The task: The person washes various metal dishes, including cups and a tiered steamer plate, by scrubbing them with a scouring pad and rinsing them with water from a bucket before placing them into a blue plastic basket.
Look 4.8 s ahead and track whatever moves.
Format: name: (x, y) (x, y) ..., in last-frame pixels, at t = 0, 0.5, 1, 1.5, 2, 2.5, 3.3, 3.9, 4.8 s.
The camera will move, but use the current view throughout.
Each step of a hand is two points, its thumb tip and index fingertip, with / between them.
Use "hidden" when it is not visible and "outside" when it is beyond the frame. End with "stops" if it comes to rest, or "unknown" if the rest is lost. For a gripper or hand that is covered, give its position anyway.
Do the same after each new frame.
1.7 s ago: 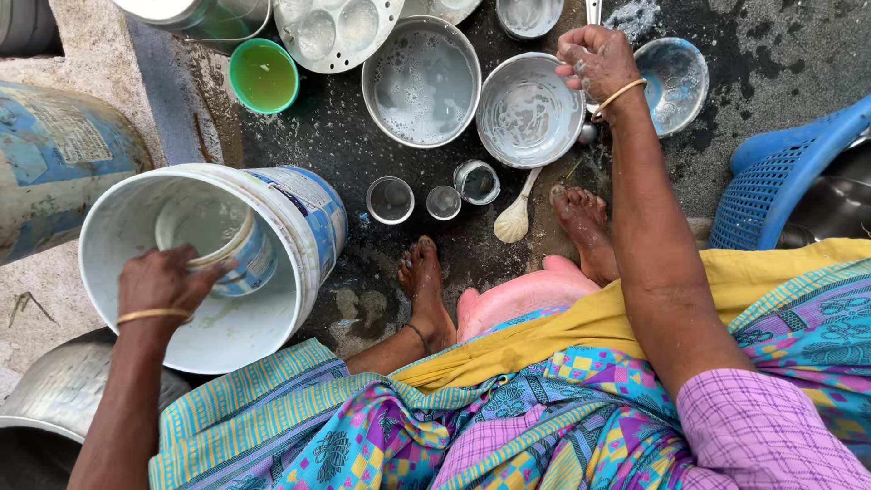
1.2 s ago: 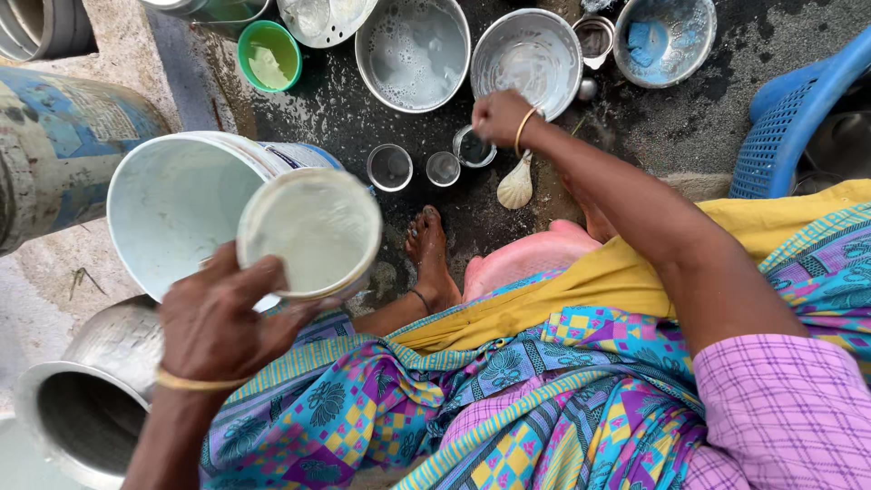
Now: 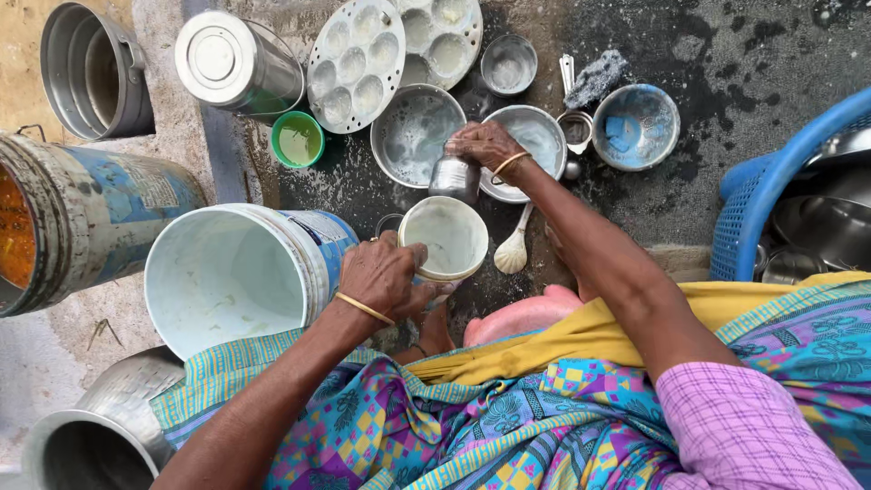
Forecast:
small blue-and-white plastic tub: (442, 245) (439, 264) (427, 262) (440, 285) (411, 262) (416, 280) (414, 268) (418, 273) (381, 261)
small round-bellied steel pot: (455, 177) (450, 178) (426, 156) (425, 182) (429, 164) (438, 171) (397, 189) (389, 188) (459, 220)
left hand: (449, 293)/(414, 267) (450, 283)/(411, 273) (438, 293)/(402, 279) (438, 276)/(416, 273) (421, 309)/(383, 294) (428, 311)/(392, 293) (427, 292)/(392, 278) (431, 280)/(396, 267) (394, 297)/(350, 291)
right hand: (451, 149)/(457, 157) (450, 144)/(418, 142) (422, 174)/(441, 171) (429, 185)/(426, 170) (427, 178)/(444, 171) (462, 125)/(429, 126) (430, 176)/(411, 151) (409, 204)/(407, 176) (468, 186)/(472, 194)

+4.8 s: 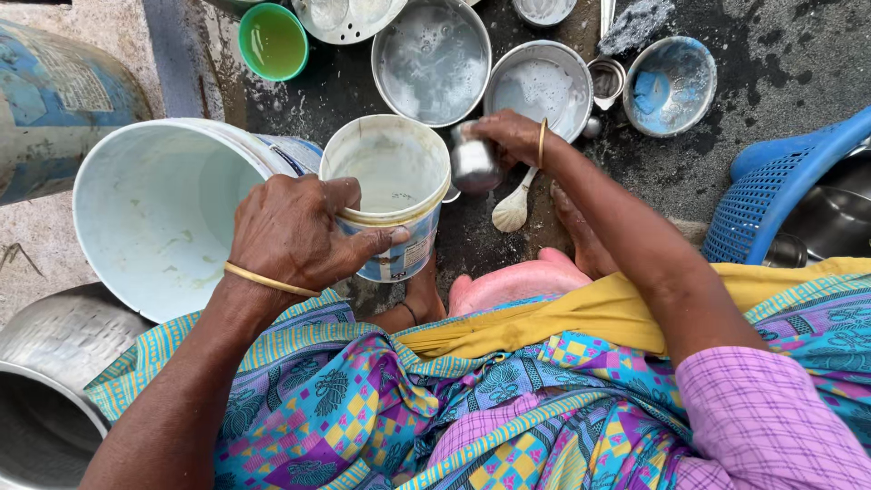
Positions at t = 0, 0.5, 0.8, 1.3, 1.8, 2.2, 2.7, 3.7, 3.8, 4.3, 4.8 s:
small blue-and-white plastic tub: (388, 195) (358, 178) (357, 182) (416, 236) (408, 222) (438, 234) (410, 209) (363, 192) (364, 191) (354, 187) (356, 170)
small round-bellied steel pot: (474, 158) (490, 173) (500, 183) stops
small steel cup: (449, 192) (449, 192) (436, 178) (422, 129) (429, 118) (422, 116) (421, 64) (445, 164) (449, 168) (461, 167) (461, 167)
left hand: (403, 238)/(344, 228) (379, 233)/(311, 221) (374, 237)/(307, 228) (425, 237)/(380, 228) (428, 236)/(383, 209) (442, 217)/(409, 219) (426, 234)/(381, 211) (379, 229)/(322, 229) (379, 229)/(321, 225) (368, 227)/(314, 218) (368, 227)/(315, 209)
right hand: (466, 126)/(467, 137) (480, 215)/(483, 195) (451, 195)/(448, 181) (442, 106)/(430, 113) (432, 115)/(424, 99) (415, 144)/(427, 132) (414, 108)/(417, 90) (453, 180)/(438, 145) (463, 182)/(446, 150) (485, 173)/(468, 163) (391, 199)/(384, 165)

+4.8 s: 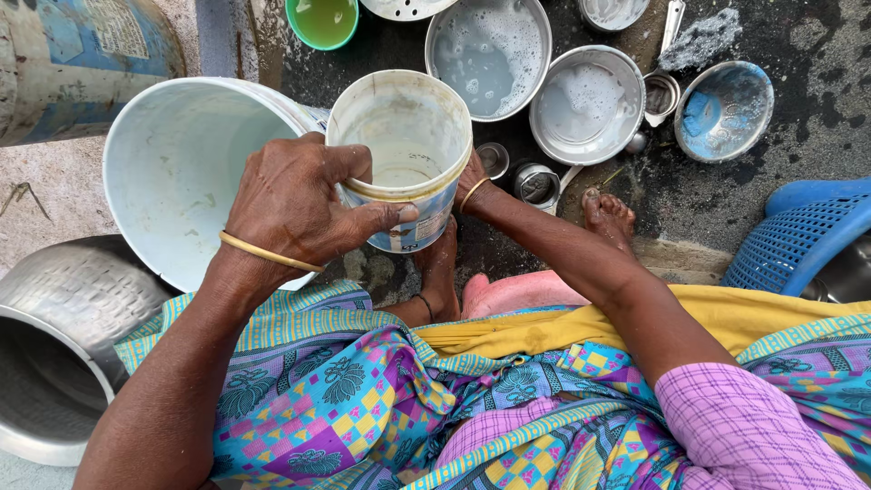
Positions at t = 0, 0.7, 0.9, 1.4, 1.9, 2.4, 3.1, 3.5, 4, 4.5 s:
small blue-and-white plastic tub: (401, 159) (478, 226) (476, 217) (506, 201) (501, 188) (553, 137) (223, 92) (267, 196) (294, 190) (257, 202)
tall steel tumbler: hidden (463, 113) (475, 105) (471, 89) (470, 69) (468, 42) (482, 24) (490, 55) (486, 66) (502, 63)
left hand: (409, 221)/(353, 195) (465, 222)/(426, 208) (469, 244)/(424, 211) (478, 193)/(440, 192) (470, 204)/(415, 187) (431, 78)/(446, 151) (237, 194)/(170, 177) (285, 214)/(262, 196) (317, 189)/(302, 162) (248, 248)/(184, 231)
right hand: (415, 186)/(412, 150) (476, 85)/(463, 82) (484, 75)/(459, 62) (491, 54)/(468, 67) (447, 105)/(464, 104) (451, 124)/(457, 93) (493, 36)/(483, 23) (522, 30)/(495, 27) (505, 55)/(493, 59) (518, 39)/(500, 35)

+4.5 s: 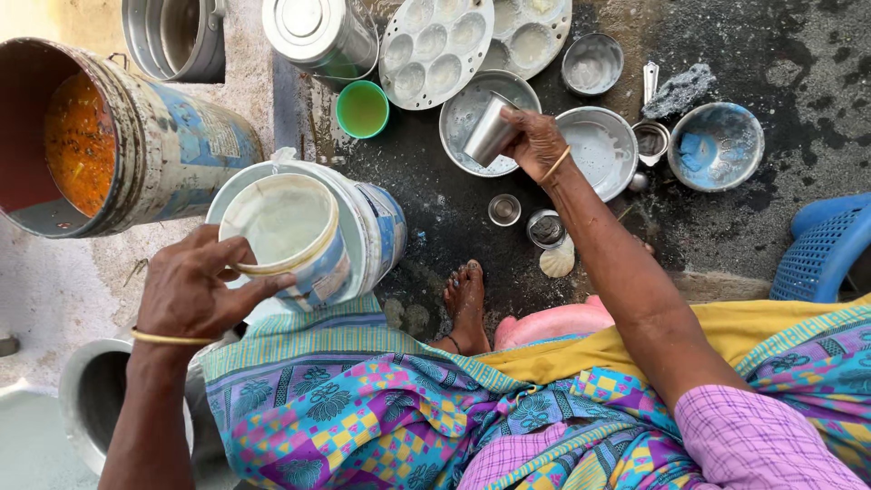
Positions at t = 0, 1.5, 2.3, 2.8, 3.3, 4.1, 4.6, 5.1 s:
small blue-and-white plastic tub: (287, 240) (438, 187) (438, 197) stops
small steel cup: (505, 210) (505, 210) (505, 210) (505, 210) (505, 210) (496, 215) (482, 191) (466, 163)
tall steel tumbler: (493, 129) (505, 102) (500, 133) (483, 155) (465, 197) (408, 177) (364, 150) (474, 221)
left hand: (288, 281)/(246, 269) (437, 181)/(438, 174) (454, 196)/(447, 193) (430, 144)/(429, 150) (444, 172)/(451, 172) (382, 175)/(390, 161) (340, 152)/(339, 130) (454, 202)/(466, 187)
right hand: (509, 109)/(498, 107) (510, 134)/(512, 121) (505, 156)/(511, 144) (495, 124)/(491, 141) (461, 186)/(474, 184) (507, 221)/(502, 215) (447, 207)/(450, 207) (481, 190)/(463, 177)

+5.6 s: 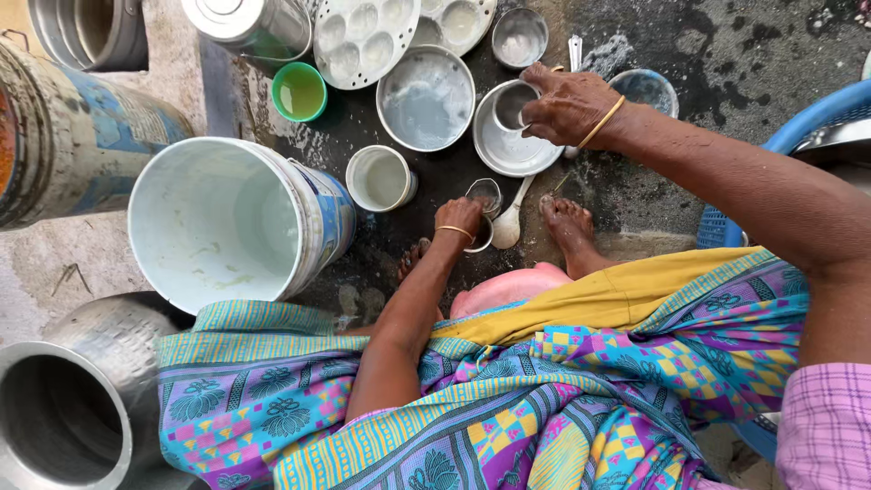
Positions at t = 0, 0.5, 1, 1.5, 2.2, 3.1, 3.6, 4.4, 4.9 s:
small round-bellied steel pot: (483, 197) (482, 101) (486, 71) (478, 95) (473, 83) (436, 112) (407, 110) (364, 107) (343, 79)
small steel cup: (516, 108) (525, 85) (559, 89) (592, 93) (556, 116) (548, 122) (498, 143) (454, 162) (426, 174)
tall steel tumbler: (475, 233) (511, 158) (515, 123) (464, 123) (441, 116) (469, 113) (436, 98) (385, 101) (384, 96)
left hand: (468, 218)/(477, 208) (483, 144)/(485, 127) (491, 105)/(491, 73) (433, 114)/(459, 121) (437, 122)/(453, 109) (441, 115)/(454, 113) (429, 119)/(441, 119) (375, 123)/(388, 110) (365, 111)/(365, 91)
right hand: (529, 138)/(531, 120) (562, 96)/(574, 90) (539, 95)/(535, 58) (584, 107)/(609, 97) (576, 67)/(551, 81) (565, 75)/(548, 85) (506, 138)/(508, 139) (419, 194)/(418, 187) (449, 185)/(445, 178)

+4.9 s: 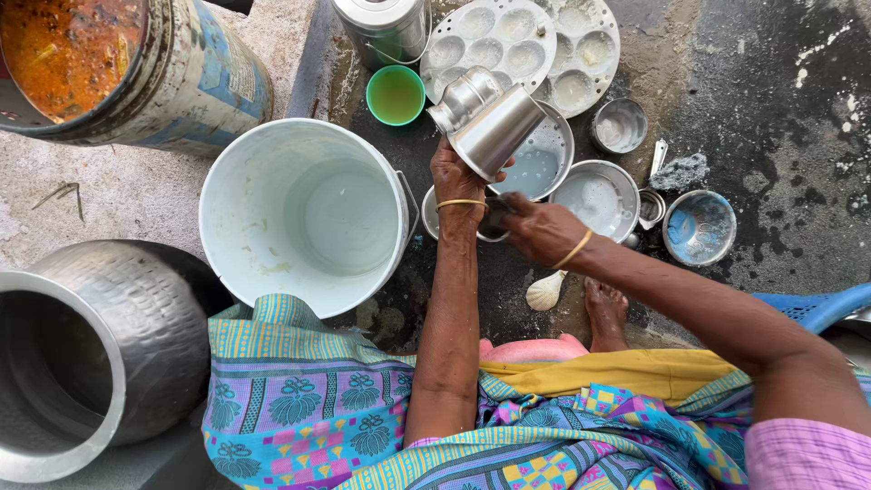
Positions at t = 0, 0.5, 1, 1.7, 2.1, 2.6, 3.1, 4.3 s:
small round-bellied steel pot: (463, 101) (493, 114) (520, 122) (587, 151) (597, 154) (609, 167) (614, 179) (590, 168)
small steel cup: (501, 212) (583, 154) (721, 110) (744, 202) (754, 245) (733, 249) (717, 260) (744, 259)
tall steel tumbler: (495, 131) (528, 138) (556, 169) (568, 189) (545, 175) (547, 192) (546, 205) (527, 188)
left hand: (475, 138)/(475, 118) (505, 145)/(505, 124) (524, 159)/(527, 141) (554, 178)/(567, 173) (544, 181)/(563, 174) (562, 208)/(569, 202) (550, 205)/(574, 209) (535, 186)/(555, 186)
right hand: (517, 228)/(512, 220) (607, 177)/(612, 156) (734, 141)/(742, 120) (750, 198)/(754, 157) (730, 268)/(757, 212) (718, 275)/(753, 227) (708, 283)/(733, 237) (735, 284)/(758, 226)

